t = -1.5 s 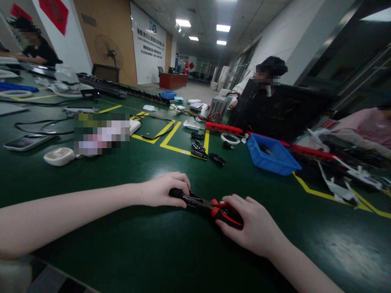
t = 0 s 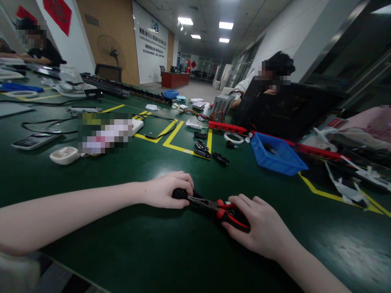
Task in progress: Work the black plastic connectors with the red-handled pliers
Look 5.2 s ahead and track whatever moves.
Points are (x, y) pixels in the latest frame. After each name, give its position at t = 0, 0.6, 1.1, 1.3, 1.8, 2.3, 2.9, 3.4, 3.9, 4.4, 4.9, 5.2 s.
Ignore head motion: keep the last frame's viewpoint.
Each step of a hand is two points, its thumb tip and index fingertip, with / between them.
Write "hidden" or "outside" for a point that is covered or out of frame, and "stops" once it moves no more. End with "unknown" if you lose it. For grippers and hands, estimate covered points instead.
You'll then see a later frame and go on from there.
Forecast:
red-handled needle-nose pliers: (221, 210) (219, 208) (221, 209) (221, 209) (222, 209) (221, 209) (219, 210) (219, 207) (240, 215) (219, 207) stops
left hand: (187, 204)/(190, 200) (188, 199)/(191, 199) (188, 206)/(191, 199) (189, 205)/(191, 199) (189, 204)/(190, 199) (189, 203)/(191, 199) (204, 224)/(209, 225) unknown
right hand: (225, 220)/(227, 205) (224, 218)/(226, 200) (225, 219)/(227, 201) (226, 218)/(228, 198) (229, 217)/(230, 198) (225, 217)/(228, 199) (224, 219)/(226, 203) (223, 216)/(224, 201) (223, 215)/(224, 200) (222, 217)/(225, 199) (223, 217)/(224, 199) (225, 214)/(225, 194)

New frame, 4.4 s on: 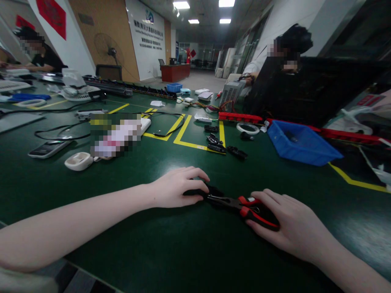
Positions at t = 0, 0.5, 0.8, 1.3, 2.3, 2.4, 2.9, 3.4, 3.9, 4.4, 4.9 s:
red-handled needle-nose pliers: (244, 208) (244, 207) (246, 205) (248, 208) (245, 208) (245, 209) (248, 208) (247, 209) (249, 208) (261, 206) (249, 206)
left hand: (201, 198)/(209, 193) (201, 200)/(216, 196) (202, 199)/(216, 196) (202, 199)/(215, 196) (203, 200)/(214, 197) (203, 200)/(215, 196) (203, 200)/(217, 196) (203, 200)/(219, 195) (203, 200)/(220, 195) (202, 200)/(216, 197) (203, 200)/(214, 198)
right hand: (250, 219)/(250, 198) (250, 218)/(249, 199) (252, 215)/(250, 193) (254, 219)/(251, 199) (253, 221)/(248, 202) (253, 221)/(250, 203) (256, 220)/(251, 202) (255, 220)/(250, 200) (257, 219)/(253, 200) (267, 215)/(267, 192) (257, 217)/(254, 195)

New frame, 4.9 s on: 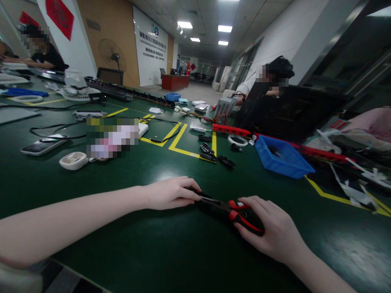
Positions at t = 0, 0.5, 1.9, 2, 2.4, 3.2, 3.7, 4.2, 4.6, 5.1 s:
right hand: (239, 220)/(238, 201) (238, 221)/(238, 201) (232, 223)/(231, 204) (233, 222)/(231, 205) (238, 223)/(235, 206) (236, 223)/(233, 207) stops

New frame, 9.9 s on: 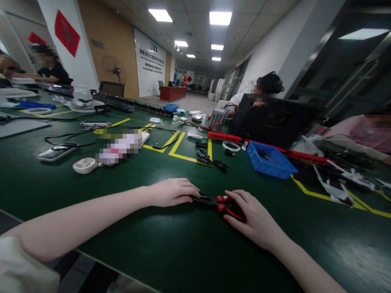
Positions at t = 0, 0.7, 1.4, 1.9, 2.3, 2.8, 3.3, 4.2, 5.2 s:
red-handled needle-nose pliers: (221, 204) (224, 205) (227, 207) (230, 206) (228, 207) (229, 206) (227, 207) stops
right hand: (227, 214)/(224, 193) (229, 218)/(227, 194) (230, 216)/(231, 203) (234, 215)/(235, 201) (232, 216)/(232, 203) (233, 216)/(234, 202) (232, 216)/(233, 203) (230, 217)/(230, 203) (231, 219)/(229, 205)

